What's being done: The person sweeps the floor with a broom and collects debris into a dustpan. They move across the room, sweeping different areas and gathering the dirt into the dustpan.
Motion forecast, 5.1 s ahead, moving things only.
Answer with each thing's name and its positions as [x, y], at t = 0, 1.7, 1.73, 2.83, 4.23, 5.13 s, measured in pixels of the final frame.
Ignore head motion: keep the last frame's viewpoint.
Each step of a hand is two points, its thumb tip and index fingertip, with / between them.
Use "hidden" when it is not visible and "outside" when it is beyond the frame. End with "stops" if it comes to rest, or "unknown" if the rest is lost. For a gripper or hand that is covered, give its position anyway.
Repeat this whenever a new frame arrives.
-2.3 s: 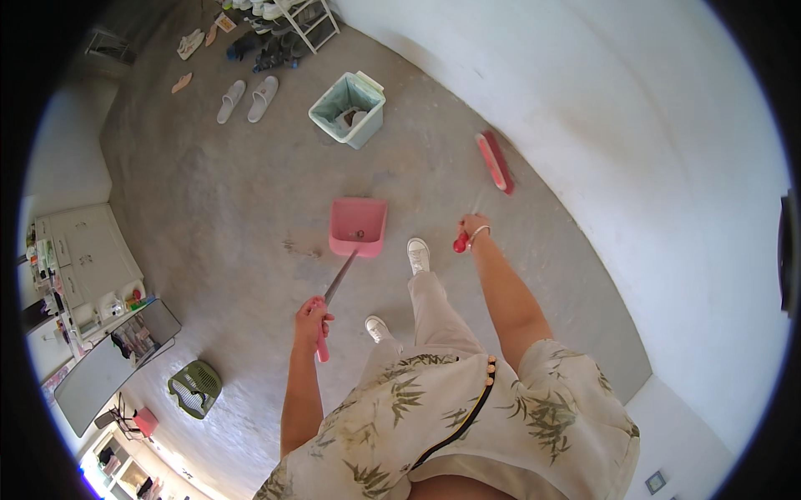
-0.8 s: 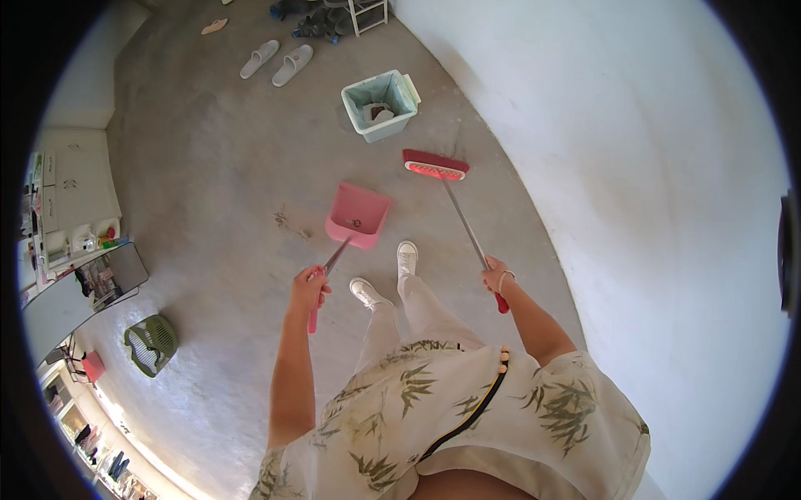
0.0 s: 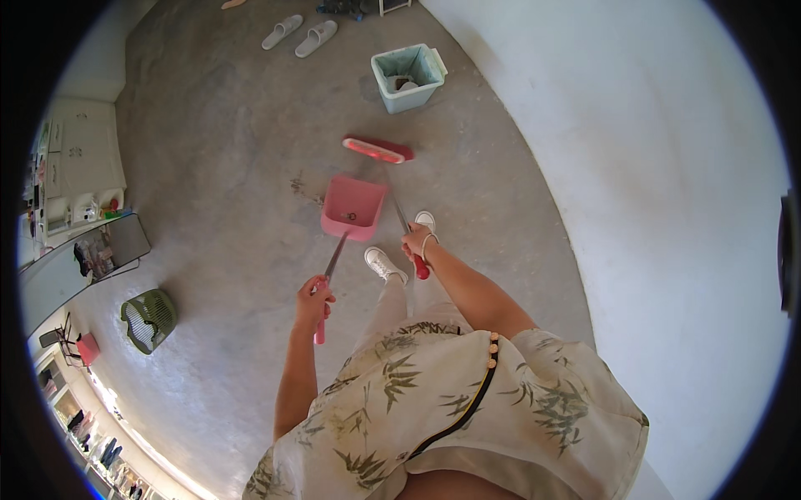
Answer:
red broom with metal handle: [378, 154] [494, 99] [491, 95] [430, 136] [507, 98] [484, 99]
pink long-handled dustpan: [353, 209] [378, 164] [379, 163] [373, 198] [464, 118] [458, 108]
left hand: [327, 291]/[328, 279] [356, 254]/[354, 242] [358, 253]/[356, 241] [346, 275]/[347, 263] [440, 165]/[435, 163] [427, 157]/[421, 156]
right hand: [404, 239]/[405, 228] [473, 122]/[471, 120] [470, 120]/[467, 119] [469, 237]/[467, 228] [560, 227]/[559, 214] [555, 221]/[555, 220]

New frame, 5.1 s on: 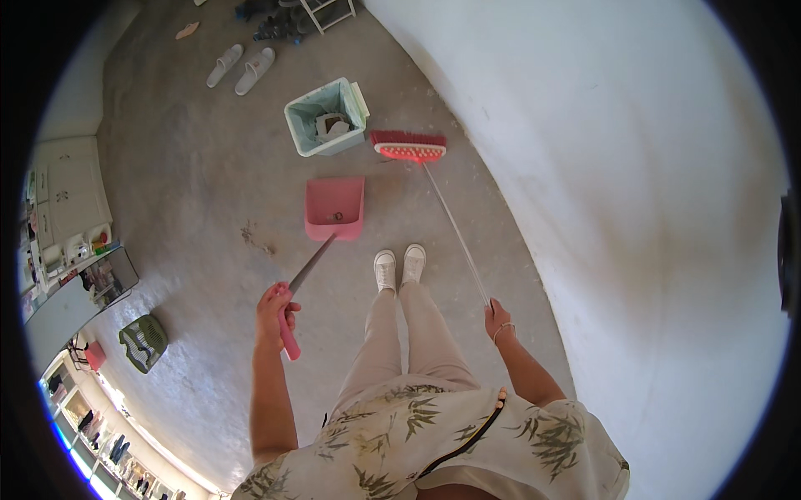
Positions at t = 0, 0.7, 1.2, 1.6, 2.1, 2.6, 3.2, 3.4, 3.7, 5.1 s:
red broom with metal handle: [412, 150] [404, 105] [414, 150] [433, 164] [303, 239] [296, 260] [209, 215] [215, 173] [234, 133] [249, 81]
pink long-handled dustpan: [334, 210] [349, 197] [341, 214] [326, 234] [285, 316] [259, 338] [213, 317] [198, 262] [195, 184] [176, 146]
left hand: [286, 294]/[287, 286] [287, 292]/[289, 284] [300, 293]/[300, 284] [299, 322]/[300, 312] [277, 385]/[278, 373] [277, 397]/[276, 386] [234, 382]/[233, 370] [212, 331]/[214, 321] [202, 250]/[207, 242] [170, 208]/[173, 203]
right hand: [487, 306]/[491, 299] [472, 224]/[476, 219] [469, 279]/[472, 281] [487, 309]/[491, 297] [355, 324]/[353, 307] [325, 318]/[327, 316] [258, 268]/[262, 273] [253, 226]/[256, 234] [274, 190]/[277, 198] [256, 144]/[260, 140]

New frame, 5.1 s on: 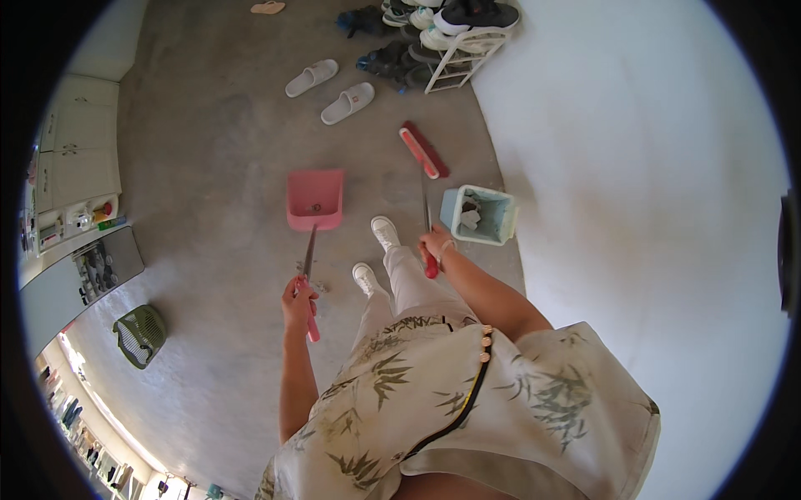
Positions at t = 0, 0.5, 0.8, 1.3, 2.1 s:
red broom with metal handle: [422, 154] [459, 109] [408, 136] [447, 148] [253, 176]
pink long-handled dustpan: [315, 201] [319, 195] [318, 203] [309, 255] [288, 318]
left hand: [310, 291]/[307, 279] [304, 279]/[303, 273] [307, 279]/[307, 272] [321, 344]/[320, 336] [344, 383]/[337, 376]
right hand: [421, 240]/[423, 234] [429, 178]/[430, 185] [434, 235]/[438, 219] [433, 197]/[434, 196] [317, 223]/[315, 213]

